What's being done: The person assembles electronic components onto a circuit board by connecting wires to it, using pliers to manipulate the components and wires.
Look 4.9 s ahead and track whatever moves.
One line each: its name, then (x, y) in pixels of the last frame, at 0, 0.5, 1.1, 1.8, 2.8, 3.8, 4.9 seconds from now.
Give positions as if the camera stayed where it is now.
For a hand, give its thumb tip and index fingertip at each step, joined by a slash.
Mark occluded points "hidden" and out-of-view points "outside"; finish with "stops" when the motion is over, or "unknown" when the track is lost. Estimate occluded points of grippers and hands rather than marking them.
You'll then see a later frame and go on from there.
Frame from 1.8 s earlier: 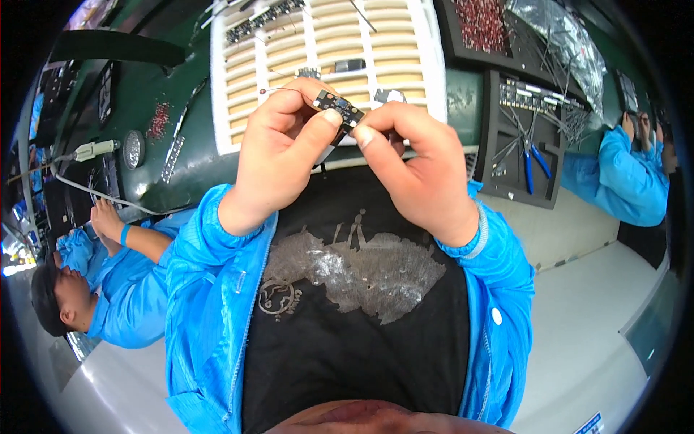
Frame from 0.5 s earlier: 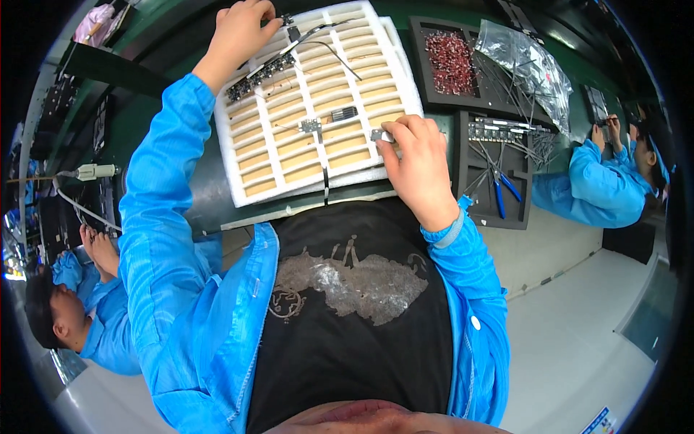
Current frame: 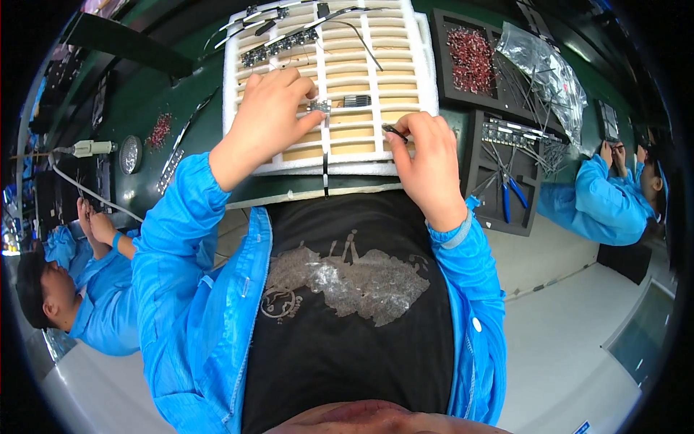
small black circuit board with ribbon cable: (320, 106) (320, 106) (320, 106) (320, 106) (326, 109) (332, 112) (341, 146)
small black battery module: (394, 131) (412, 123) (379, 149) (406, 161) hidden hidden hidden
left hand: (316, 114)/(309, 95) (308, 122)/(288, 124) (368, 145)/(365, 135) (328, 136)/(333, 131) (330, 134)/(316, 121) (329, 127)/(315, 126) (344, 152)/(336, 151)
right hand: (393, 136)/(403, 132) (407, 129)/(407, 116) (377, 154)/(377, 146) (379, 159)/(379, 152) (392, 135)/(384, 134) (390, 134)/(386, 133) (360, 156)/(355, 149)

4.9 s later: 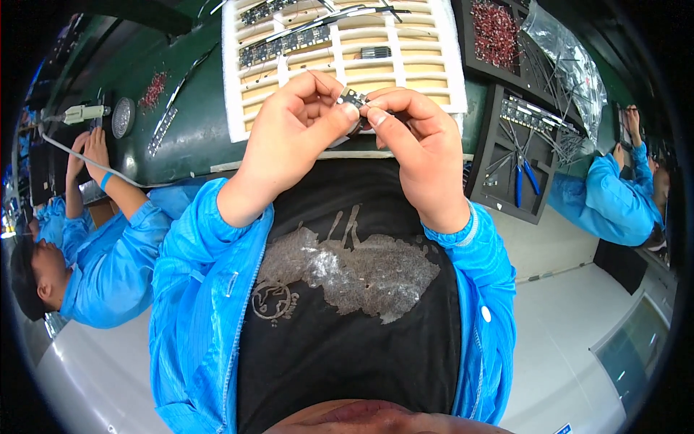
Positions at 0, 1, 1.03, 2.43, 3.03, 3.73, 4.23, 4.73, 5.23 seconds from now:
small black circuit board with ribbon cable: (351, 101) (339, 101) (339, 101) (333, 109) (334, 118) (336, 128) (334, 135) (341, 118) (351, 105)
small black battery module: hidden hidden hidden (398, 136) (394, 146) (396, 152) (382, 153) (389, 145) (394, 139)
left hand: (354, 110)/(344, 109) (331, 103)/(318, 103) (331, 103)/(317, 103) (329, 116)/(312, 108) (331, 123)/(312, 117) (333, 133)/(312, 124) (333, 141)/(310, 134) (330, 124)/(316, 115) (340, 108)/(329, 103)
right hand: (372, 114)/(366, 107) (365, 118)/(360, 118) (365, 118)/(360, 118) (363, 130)/(369, 125) (363, 135)/(368, 133) (365, 143)/(370, 137) (368, 142)/(372, 138) (373, 138)/(381, 134) (380, 129)/(389, 126)

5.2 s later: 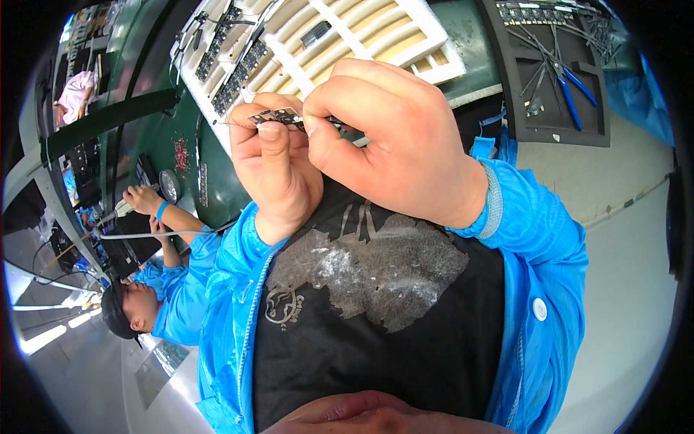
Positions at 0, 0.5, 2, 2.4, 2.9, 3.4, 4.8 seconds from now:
small black circuit board with ribbon cable: (276, 117) (277, 113) (287, 69) outside hidden hidden hidden
small black battery module: (340, 125) hidden (336, 91) (205, 7) hidden hidden hidden
left hand: (272, 125)/(272, 121) (267, 120)/(271, 117) (295, 79)/(297, 74) outside outside outside (365, 202)/(370, 177)
right hand: (318, 123)/(322, 116) (320, 120)/(317, 112) (330, 105)/(323, 79) (393, 100)/(382, 74) (439, 99)/(439, 78) (559, 146)/(563, 137) (550, 31)/(551, 10)

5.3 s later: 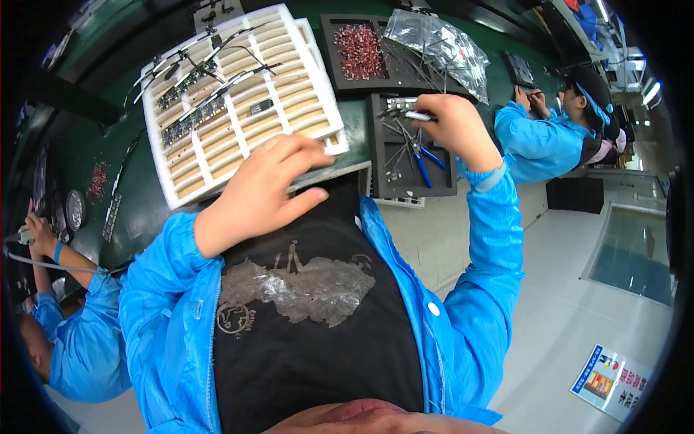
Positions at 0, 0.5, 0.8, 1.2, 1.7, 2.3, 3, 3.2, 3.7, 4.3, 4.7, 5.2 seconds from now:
small black circuit board with ribbon cable: (211, 30) (211, 30) (211, 30) (211, 30) (225, 27) (224, 19) hidden hidden hidden hidden hidden hidden
circuit board strip with ribbon cables: (410, 110) (253, 155) (223, 166) (214, 157) (210, 163) (210, 163) (210, 163) (210, 163) (212, 162) (217, 162) (215, 173) (232, 162)
left hand: (320, 197)/(327, 167) (238, 176)/(235, 175) (207, 190)/(209, 181) (190, 167)/(184, 151) (215, 36)/(215, 25) (213, 36)/(208, 31) outside outside (205, 149)/(204, 125) (208, 172)/(200, 159) (209, 172)/(204, 165) (228, 157)/(224, 151)
right hand: (418, 122)/(420, 110) (352, 94)/(356, 62) (351, 59)/(354, 51) (350, 57)/(351, 54) (351, 61)/(349, 59) (350, 58)/(347, 59) (350, 60)/(349, 61) (354, 62)/(356, 62) (346, 56)/(347, 51) (358, 33)/(360, 32) (371, 30)/(369, 32) (364, 40)/(368, 36)

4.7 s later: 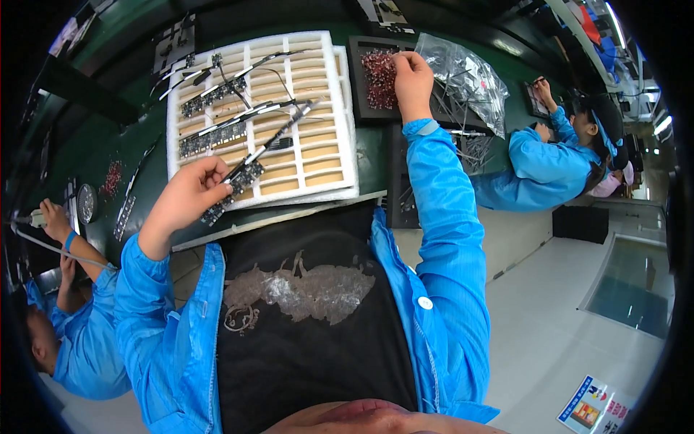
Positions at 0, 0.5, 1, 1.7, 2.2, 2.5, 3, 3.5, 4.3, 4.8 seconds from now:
circuit board strip with ribbon cables: (233, 190) (252, 186) (268, 182) (272, 180) (289, 170) (293, 167) (295, 169) (298, 171) (302, 177) (303, 176)
tiny component with red wire: hidden hidden hidden hidden hidden hidden hidden (395, 60) (328, 209) (331, 204)
left hand: (228, 191)/(224, 183) (250, 185)/(245, 176) (265, 181)/(262, 174) (267, 175)/(268, 168) (282, 165)/(286, 156) (285, 162)/(290, 152) (291, 165)/(294, 154) (290, 165)/(295, 155) (298, 174)/(299, 155) (309, 213)/(299, 153)
right hand: (396, 56)/(394, 57) (389, 65)/(393, 61) (382, 79)/(383, 74) (366, 81)/(367, 78) (397, 63)/(396, 62) (389, 71)/(389, 67) (392, 66)/(389, 63) (400, 64)/(398, 61) (336, 212)/(330, 204) (337, 205)/(332, 205)

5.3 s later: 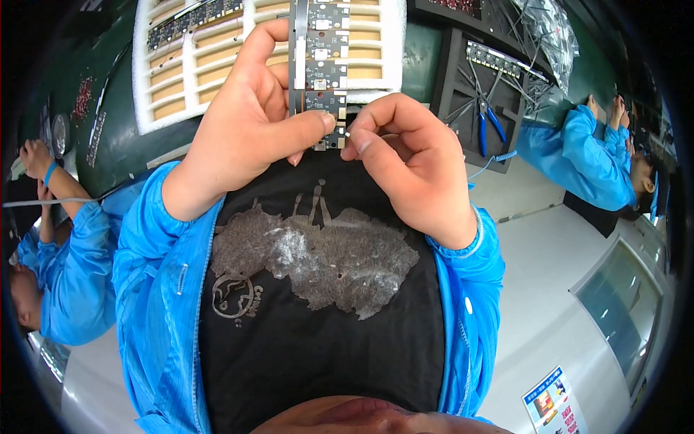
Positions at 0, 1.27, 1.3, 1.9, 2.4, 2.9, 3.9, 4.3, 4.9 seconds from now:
circuit board strip with ribbon cables: (323, 63) (316, 71) (314, 70) (315, 65) (316, 50) (310, 42) (298, 41) stops
tiny component with red wire: (348, 133) hidden hidden (335, 132) (339, 119) (341, 122) (328, 116) stops
left hand: (332, 119)/(318, 34) (316, 129)/(305, 34) (313, 129)/(305, 37) (321, 119)/(301, 33) (324, 109)/(296, 28) (305, 100)/(301, 50) (296, 94)/(294, 52) stops
right hand: (356, 138)/(359, 136) (348, 149)/(348, 148) (346, 150)/(349, 148) (349, 136)/(353, 133) (346, 133)/(361, 127) (403, 79)/(416, 68) outside outside outside

